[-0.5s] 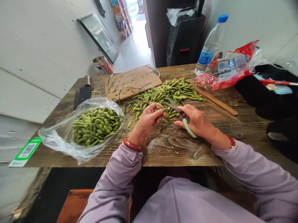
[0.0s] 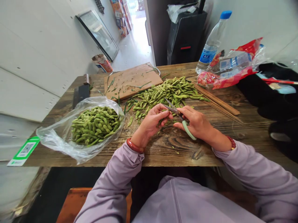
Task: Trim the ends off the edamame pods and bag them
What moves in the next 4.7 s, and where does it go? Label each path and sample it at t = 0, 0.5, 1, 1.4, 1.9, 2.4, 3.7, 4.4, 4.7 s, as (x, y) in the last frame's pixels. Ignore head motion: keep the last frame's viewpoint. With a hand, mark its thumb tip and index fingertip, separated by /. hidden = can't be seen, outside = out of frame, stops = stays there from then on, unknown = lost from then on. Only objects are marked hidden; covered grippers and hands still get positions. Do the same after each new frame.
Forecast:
green edamame pod: (163, 113) (146, 110) hidden hidden hidden hidden hidden hidden hidden
left hand: (172, 112)/(167, 113) (148, 98)/(149, 102) (138, 103)/(138, 106) (137, 110)/(139, 109) (142, 111)/(143, 113) (137, 114)/(137, 114) (165, 113)/(161, 113) (167, 115)/(163, 114) (164, 112)/(162, 111)

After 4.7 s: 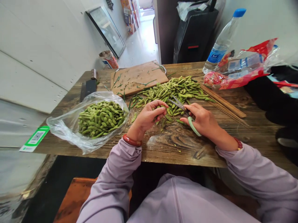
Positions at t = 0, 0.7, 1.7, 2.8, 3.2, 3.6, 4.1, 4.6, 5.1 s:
green edamame pod: hidden hidden hidden (164, 110) (166, 111) (164, 110) (163, 106) (164, 108) (143, 106)
left hand: (168, 109)/(167, 108) (139, 99)/(141, 97) (143, 104)/(145, 105) (173, 112)/(171, 114) (176, 113)/(175, 115) (174, 112)/(171, 115) (169, 107)/(166, 107) (173, 108)/(170, 110) (146, 92)/(144, 100)
right hand: (181, 119)/(181, 109) (180, 120)/(181, 111) (180, 121)/(179, 111) (179, 121)/(178, 110) (178, 122)/(177, 113) (179, 122)/(177, 113) (178, 122)/(178, 110) stops

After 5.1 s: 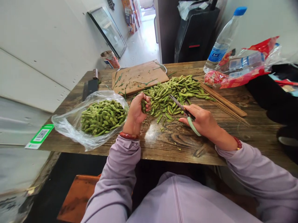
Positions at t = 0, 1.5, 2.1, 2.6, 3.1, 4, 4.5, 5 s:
scissors with pale green handles: (186, 113) (185, 115) (187, 114) (187, 115) (186, 114) (230, 88) (252, 83) (242, 85)
left hand: (146, 91)/(145, 99) (160, 101)/(161, 97) (138, 95)/(136, 102) (117, 112)/(121, 108) (98, 114)/(101, 113) (149, 106)/(149, 100) (210, 103)/(214, 92) (185, 108)/(185, 106)
right hand: (180, 119)/(180, 109) (180, 120)/(179, 111) (182, 119)/(182, 108) (182, 119)/(181, 109) (182, 119)/(181, 110) (225, 83)/(220, 81) (249, 74)/(241, 74) (236, 78)/(230, 77)

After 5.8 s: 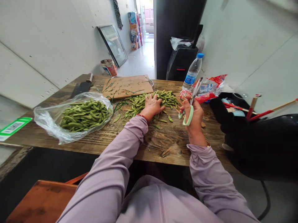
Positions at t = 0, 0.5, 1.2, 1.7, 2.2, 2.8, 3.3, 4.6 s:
scissors with pale green handles: (191, 105) (181, 109) (172, 114) (161, 119) (162, 117) (163, 118) (162, 120) (160, 117)
loose pile of edamame pods: (151, 103) (141, 110) (136, 113) (140, 109) (140, 104) stops
left hand: (165, 107)/(162, 100) (145, 118)/(148, 111) (153, 134)/(155, 124) (127, 132)/(125, 124) (138, 109)/(140, 105) (147, 114)/(149, 113) (142, 106)/(143, 109) (142, 110)/(143, 111)
right hand: (184, 100)/(185, 97) (173, 106)/(175, 102) (164, 113)/(166, 107) (154, 121)/(156, 114) (155, 120)/(158, 113) (157, 121)/(158, 113) (156, 121)/(157, 114) (154, 119)/(156, 110)

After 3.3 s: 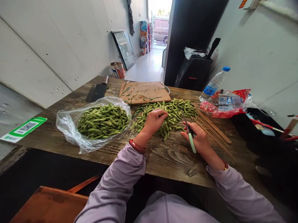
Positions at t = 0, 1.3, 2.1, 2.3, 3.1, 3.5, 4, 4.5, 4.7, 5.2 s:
scissors with pale green handles: (189, 131) (185, 128) stops
green edamame pod: hidden hidden (166, 119) (171, 123) (178, 124) (173, 118) hidden hidden hidden hidden
left hand: (167, 115)/(168, 118) (164, 118)/(165, 120) (169, 120)/(170, 123) (174, 126)/(178, 127) (182, 128)/(182, 129) (179, 122)/(174, 123) (180, 123)/(179, 122) (180, 125)/(179, 125) (179, 124)/(177, 124) (172, 114)/(167, 114)
right hand: (181, 132)/(182, 124) (179, 129)/(181, 119) (177, 131)/(178, 121) (176, 131)/(177, 122) (177, 130)/(175, 123) (177, 130)/(179, 120) (175, 133)/(177, 121) (175, 135)/(176, 124) (175, 134)/(176, 124) (176, 133)/(178, 121)

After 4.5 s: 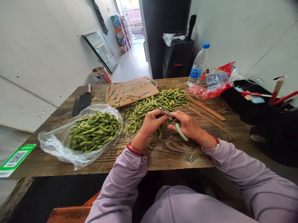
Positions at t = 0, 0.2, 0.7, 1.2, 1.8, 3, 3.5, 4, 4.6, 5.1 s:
green edamame pod: (161, 116) (160, 115) (155, 110) (157, 112) (150, 113) hidden hidden hidden hidden hidden
left hand: (170, 117)/(170, 116) (169, 116)/(168, 116) (159, 108)/(155, 109) (164, 111)/(160, 113) (152, 103)/(150, 109) (160, 110)/(158, 114) (163, 116)/(160, 119) (163, 125)/(160, 125) (163, 113)/(162, 115) (163, 114)/(161, 113)

